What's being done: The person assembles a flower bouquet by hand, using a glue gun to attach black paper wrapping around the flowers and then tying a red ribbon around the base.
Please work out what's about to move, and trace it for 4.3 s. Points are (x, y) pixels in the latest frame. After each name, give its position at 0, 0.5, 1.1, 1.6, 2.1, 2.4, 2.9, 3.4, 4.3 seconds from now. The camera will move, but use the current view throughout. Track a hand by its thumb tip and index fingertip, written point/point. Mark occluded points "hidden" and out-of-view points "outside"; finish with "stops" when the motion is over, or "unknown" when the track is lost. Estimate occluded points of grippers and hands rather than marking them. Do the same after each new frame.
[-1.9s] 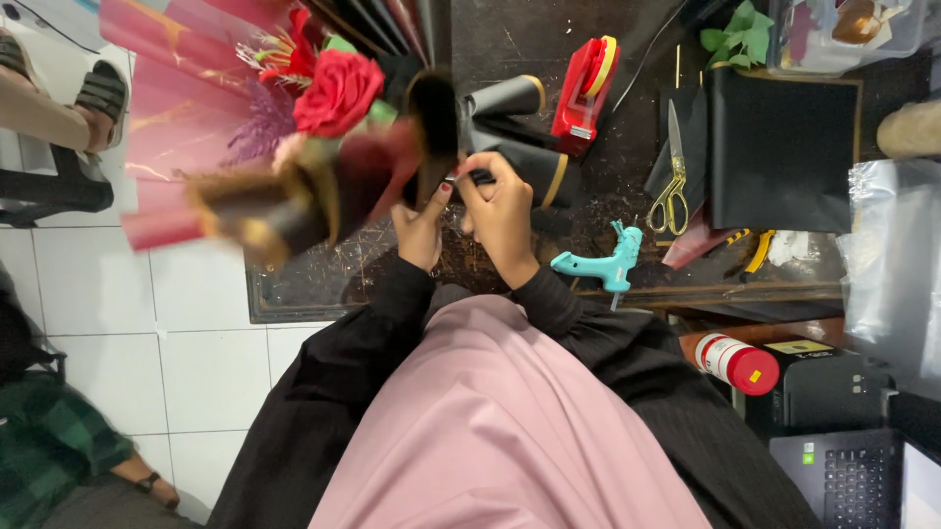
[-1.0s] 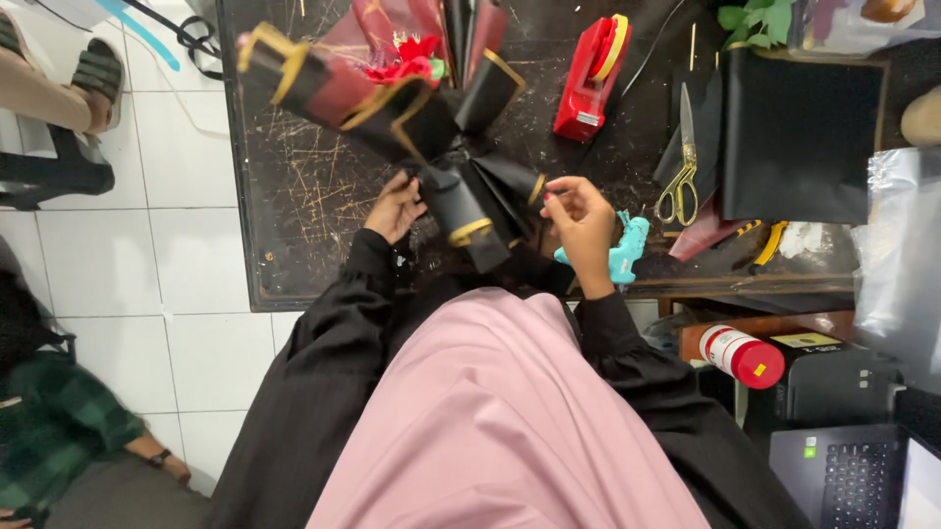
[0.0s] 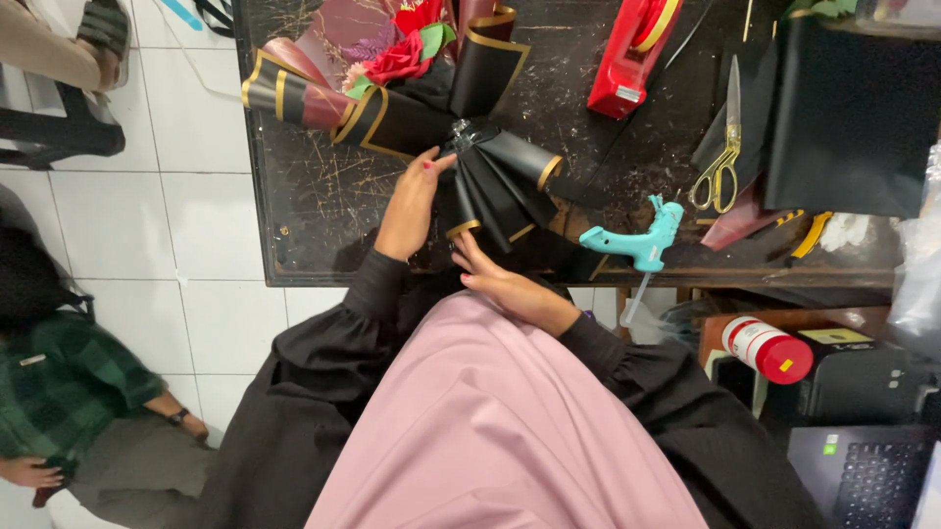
left hand: (426, 164)/(457, 154) (415, 148)/(444, 164) (424, 143)/(449, 165) (426, 147)/(444, 163) (449, 179)/(445, 164) (463, 190)/(443, 167) (422, 188)/(436, 161) (443, 227)/(446, 162) (417, 182)/(420, 183)
right hand: (462, 281)/(462, 233) (452, 219)/(448, 221) (437, 204)/(433, 236) (436, 204)/(430, 250) (445, 279)/(426, 243) (531, 236)/(526, 213) (498, 259)/(483, 250) (474, 282)/(444, 231) (526, 132)/(515, 115)

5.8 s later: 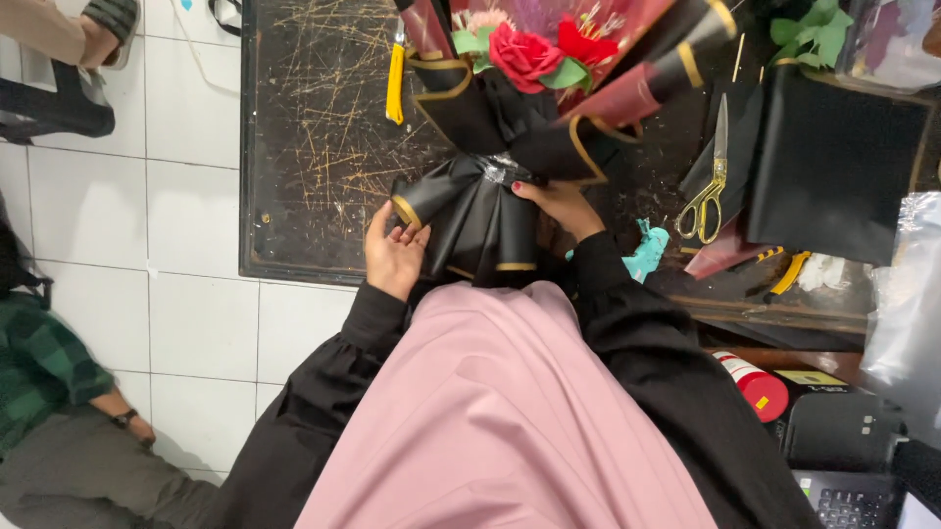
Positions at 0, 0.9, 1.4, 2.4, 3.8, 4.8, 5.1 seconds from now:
flower bouquet in black and pink wrap: (515, 125) (518, 121) (519, 122) (519, 120) (519, 129) (493, 104) (487, 108)
left hand: (389, 199)/(400, 222) (403, 171)/(433, 178) (437, 181)/(439, 188) (421, 194)/(428, 189) (455, 143)/(454, 141) (488, 169)/(470, 112) (481, 180)/(468, 120)
right hand: (509, 186)/(528, 168) (492, 173)/(468, 159) (492, 177)/(466, 164) (487, 168)/(462, 161) (538, 192)/(543, 187) (507, 166)/(523, 98) (500, 179)/(513, 120)

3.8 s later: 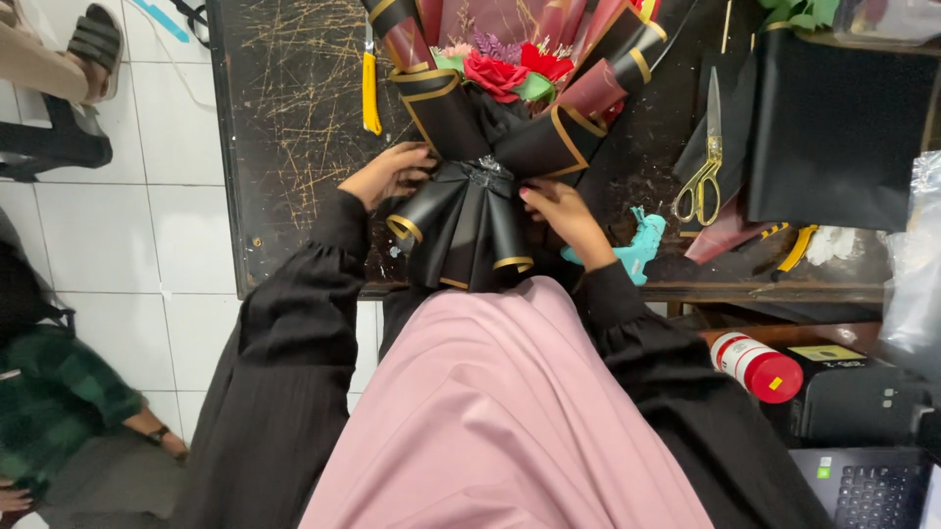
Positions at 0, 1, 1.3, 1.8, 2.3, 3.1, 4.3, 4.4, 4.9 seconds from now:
flower bouquet in black and pink wrap: (493, 129) (457, 112) (452, 116) (450, 131) (455, 108) (450, 99) (456, 91) stops
left hand: (429, 150)/(431, 146) (460, 178)/(438, 119) (454, 189)/(438, 128) (456, 199)/(455, 154) (458, 194)/(443, 183) (441, 156)/(436, 146) (326, 218)/(329, 170) (342, 198)/(307, 159) (394, 186)/(310, 151)
right hand: (519, 190)/(527, 184) (480, 172)/(492, 98) (476, 185)/(486, 120) (460, 207)/(455, 136) (544, 138)/(506, 142) (469, 149)/(485, 128) (640, 157)/(621, 173) (653, 166)/(658, 151) (654, 206)/(751, 178)

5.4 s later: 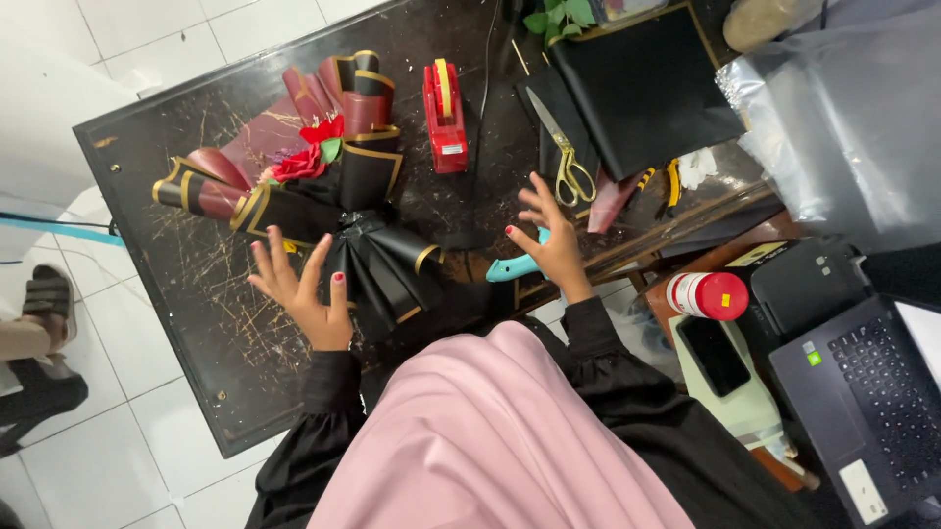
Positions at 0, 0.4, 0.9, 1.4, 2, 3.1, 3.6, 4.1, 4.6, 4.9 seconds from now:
flower bouquet in black and pink wrap: (326, 191) (326, 191) (326, 191) (326, 186) (314, 193) (326, 193) (340, 190) (343, 192) (340, 186) (339, 176)
left hand: (342, 270)/(329, 238) (287, 297)/(208, 278) (264, 275)/(293, 264) (310, 256)/(324, 231) (339, 285)/(296, 228) (341, 292)/(307, 238) (347, 287)/(318, 234) (351, 283)/(319, 228) (328, 267)/(328, 231) (314, 240)/(330, 217)
right hand: (507, 231)/(534, 175) (481, 237)/(486, 186) (417, 207)/(413, 188) (367, 236)/(384, 193) (369, 256)/(387, 199) (381, 257)/(395, 206) (386, 255)/(401, 202) (380, 251)/(399, 195) (390, 235)/(408, 203) (369, 216)/(398, 199)

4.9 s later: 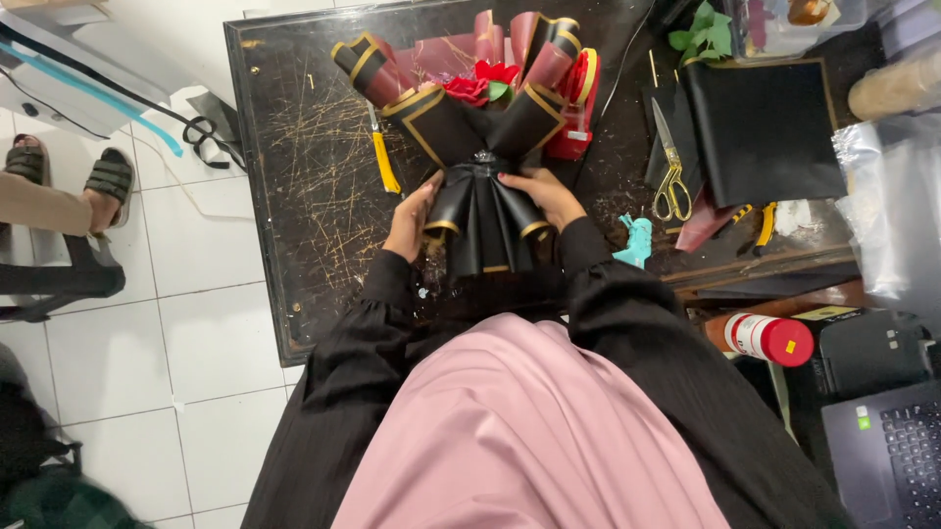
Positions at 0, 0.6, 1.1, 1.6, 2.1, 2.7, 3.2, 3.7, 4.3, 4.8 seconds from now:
turquoise glue gun: (635, 244) (635, 244) (635, 244) (643, 239) (685, 202) (696, 199) stops
curled black paper scrap: (404, 264) (404, 264) (404, 264) (404, 264) (404, 264) (425, 272) (539, 274) (623, 207) (652, 117) (643, 120)
flat black paper strip: hidden hidden (580, 206) (580, 206) (580, 206) (570, 213) (559, 267) (644, 207) (669, 106) (674, 103)
left hand: (433, 186)/(443, 170) (426, 220)/(420, 184) (503, 237)/(511, 217) (545, 244)/(553, 244) (542, 225)/(557, 216) (433, 286)/(428, 274) (548, 286)/(553, 282) (649, 205)/(657, 185) (630, 211)/(640, 194) (588, 219)/(606, 207)
right hand: (489, 178)/(509, 171) (584, 209)/(589, 185) (600, 246)/(607, 212) (600, 267)/(596, 242) (638, 227)/(625, 206) (570, 219)/(566, 221) (566, 269)/(562, 273) (630, 207)/(619, 194) (643, 125)/(681, 68) (574, 287)/(580, 291)

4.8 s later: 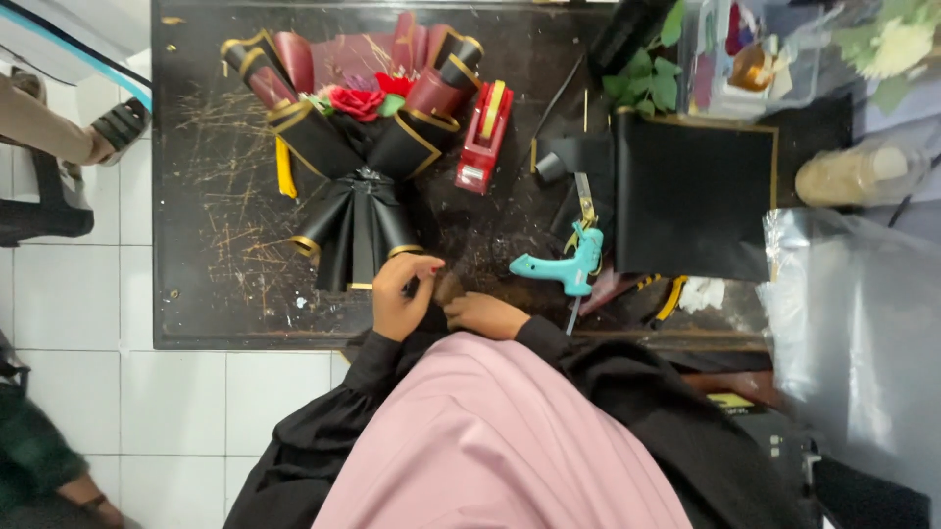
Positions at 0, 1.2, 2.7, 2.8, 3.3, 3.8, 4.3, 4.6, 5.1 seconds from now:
left hand: (433, 269)/(445, 262) (456, 284)/(466, 282) (453, 291)/(463, 290) (453, 290)/(462, 288) (457, 287)/(465, 287) (458, 288)/(466, 288) (459, 292)/(466, 290) (453, 296)/(460, 294) (451, 296)/(459, 294)
right hand: (449, 326)/(455, 331) (478, 270)/(490, 273) (506, 255)/(498, 244) (507, 254)/(498, 243) (513, 254)/(504, 244) stops

